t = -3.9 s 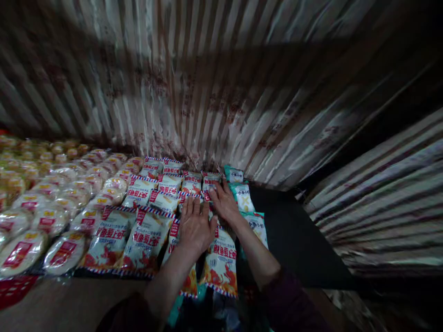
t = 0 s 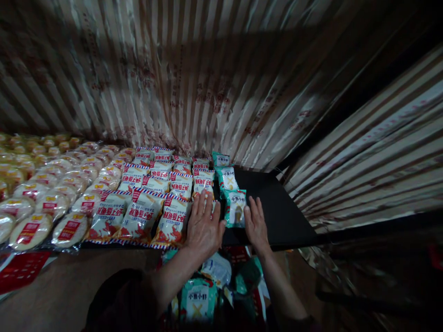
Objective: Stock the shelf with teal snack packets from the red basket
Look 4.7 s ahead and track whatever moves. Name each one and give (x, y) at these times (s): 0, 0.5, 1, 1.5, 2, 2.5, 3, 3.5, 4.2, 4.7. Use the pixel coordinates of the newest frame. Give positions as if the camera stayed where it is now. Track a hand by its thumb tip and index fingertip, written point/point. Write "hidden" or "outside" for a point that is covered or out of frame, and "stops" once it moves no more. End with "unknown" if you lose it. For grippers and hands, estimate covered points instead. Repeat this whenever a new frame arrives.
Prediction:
left hand: (225, 222)/(219, 204) (234, 225)/(228, 207) (241, 210)/(233, 193) (230, 205)/(226, 190) (233, 191)/(229, 178) (228, 187)/(227, 178) (217, 186)/(214, 174) (220, 186)/(216, 175) (219, 184)/(218, 174) (217, 188)/(218, 178)
right hand: (246, 209)/(249, 198) (235, 209)/(240, 195) (243, 183)/(241, 178) (238, 182)/(233, 176) (236, 164)/(225, 166) (233, 164)/(224, 165) (225, 166)/(221, 165) (225, 165)/(220, 165) (232, 171)/(230, 169) (242, 181)/(230, 183)

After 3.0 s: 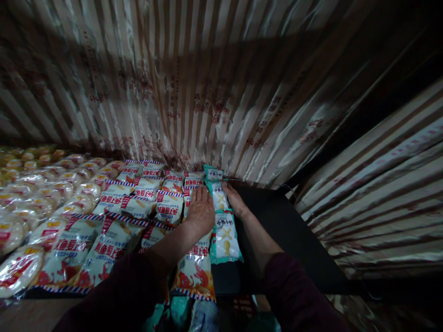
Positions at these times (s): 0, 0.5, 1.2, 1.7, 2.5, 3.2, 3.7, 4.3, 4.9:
left hand: (210, 208)/(208, 193) (214, 208)/(211, 194) (213, 206)/(212, 192) (210, 211)/(213, 198) (221, 256)/(221, 236) (203, 289)/(207, 259) (201, 281)/(204, 251) outside outside/(203, 318)
right hand: (221, 182)/(218, 181) (221, 182)/(217, 181) (229, 189)/(227, 185) (241, 202)/(228, 203) unknown

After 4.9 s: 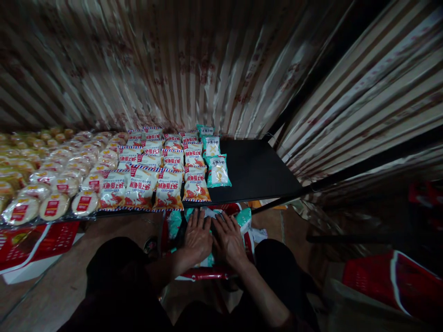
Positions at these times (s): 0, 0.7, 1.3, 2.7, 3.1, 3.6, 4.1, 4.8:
white and orange snack packet: hidden hidden hidden (218, 225) (219, 219) (228, 211) (222, 227) (219, 210)
left hand: (211, 234)/(210, 218) (204, 226)/(208, 215) (209, 220)/(216, 217) (212, 225)/(208, 202) (209, 216)/(207, 197) (213, 222)/(205, 198) (205, 226)/(214, 218) (206, 211)/(207, 194)
right hand: (215, 234)/(211, 220) (214, 223)/(210, 215) (217, 223)/(214, 208) unknown

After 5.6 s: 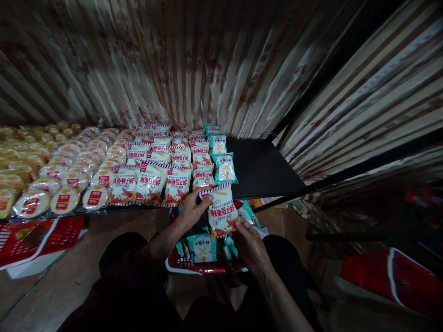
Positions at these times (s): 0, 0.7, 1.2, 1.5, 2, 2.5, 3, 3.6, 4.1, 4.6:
white and orange snack packet: (221, 209) (222, 206) (214, 187) (211, 185) (212, 184) (211, 178) (210, 177) stops
left hand: (212, 197)/(212, 191) (208, 198)/(207, 185) (204, 196)/(202, 178) (205, 195)/(201, 178) (207, 195)/(203, 176) (207, 187)/(202, 169) (207, 189)/(201, 171) (207, 193)/(201, 173) (207, 192)/(199, 172) (206, 190)/(197, 171)
right hand: (235, 221)/(233, 218) (226, 210)/(228, 199) (216, 189)/(222, 179) (212, 188)/(219, 180) (211, 189)/(214, 181) (211, 180)/(214, 173) (211, 179)/(213, 174) (213, 179)/(219, 170) (210, 179)/(220, 166) (209, 182)/(223, 166)

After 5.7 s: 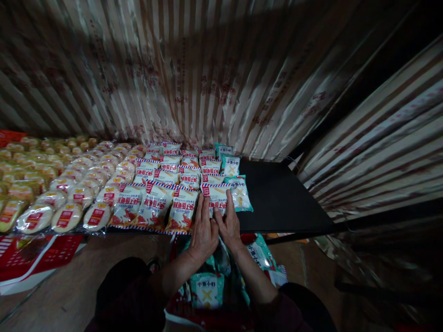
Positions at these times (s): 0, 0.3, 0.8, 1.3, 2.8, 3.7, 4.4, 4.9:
white and orange snack packet: (217, 203) (216, 203) (216, 204) (216, 204) (214, 206) (213, 212) stops
left hand: (212, 219)/(208, 197) (212, 219)/(208, 198) (212, 219)/(210, 199) (214, 226)/(220, 210) (218, 237)/(229, 220) (228, 256)/(241, 242) (247, 228)/(250, 207) (246, 225)/(246, 200)
right hand: (217, 209)/(229, 191) (218, 212)/(232, 194) (219, 214)/(231, 197) (224, 213)/(228, 195) (246, 217)/(249, 200) (250, 224)/(251, 207) (253, 196)/(256, 187) (248, 195)/(256, 187)

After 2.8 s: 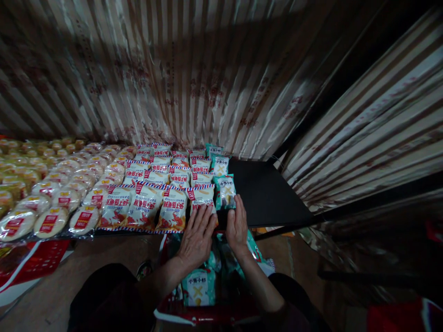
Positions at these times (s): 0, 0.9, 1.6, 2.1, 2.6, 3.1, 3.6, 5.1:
left hand: (207, 233)/(217, 215) (216, 251)/(228, 236) (234, 223)/(237, 203) (234, 220)/(233, 196) (234, 219)/(232, 195) (236, 220)/(235, 203) (237, 222)/(237, 207) (235, 218)/(235, 203)
right hand: (232, 212)/(236, 197) (237, 218)/(238, 203) (240, 193)/(243, 185) (236, 192)/(243, 184) (236, 186)/(238, 181) (231, 162)/(230, 163) (224, 162)/(225, 164) (231, 175)/(233, 172)

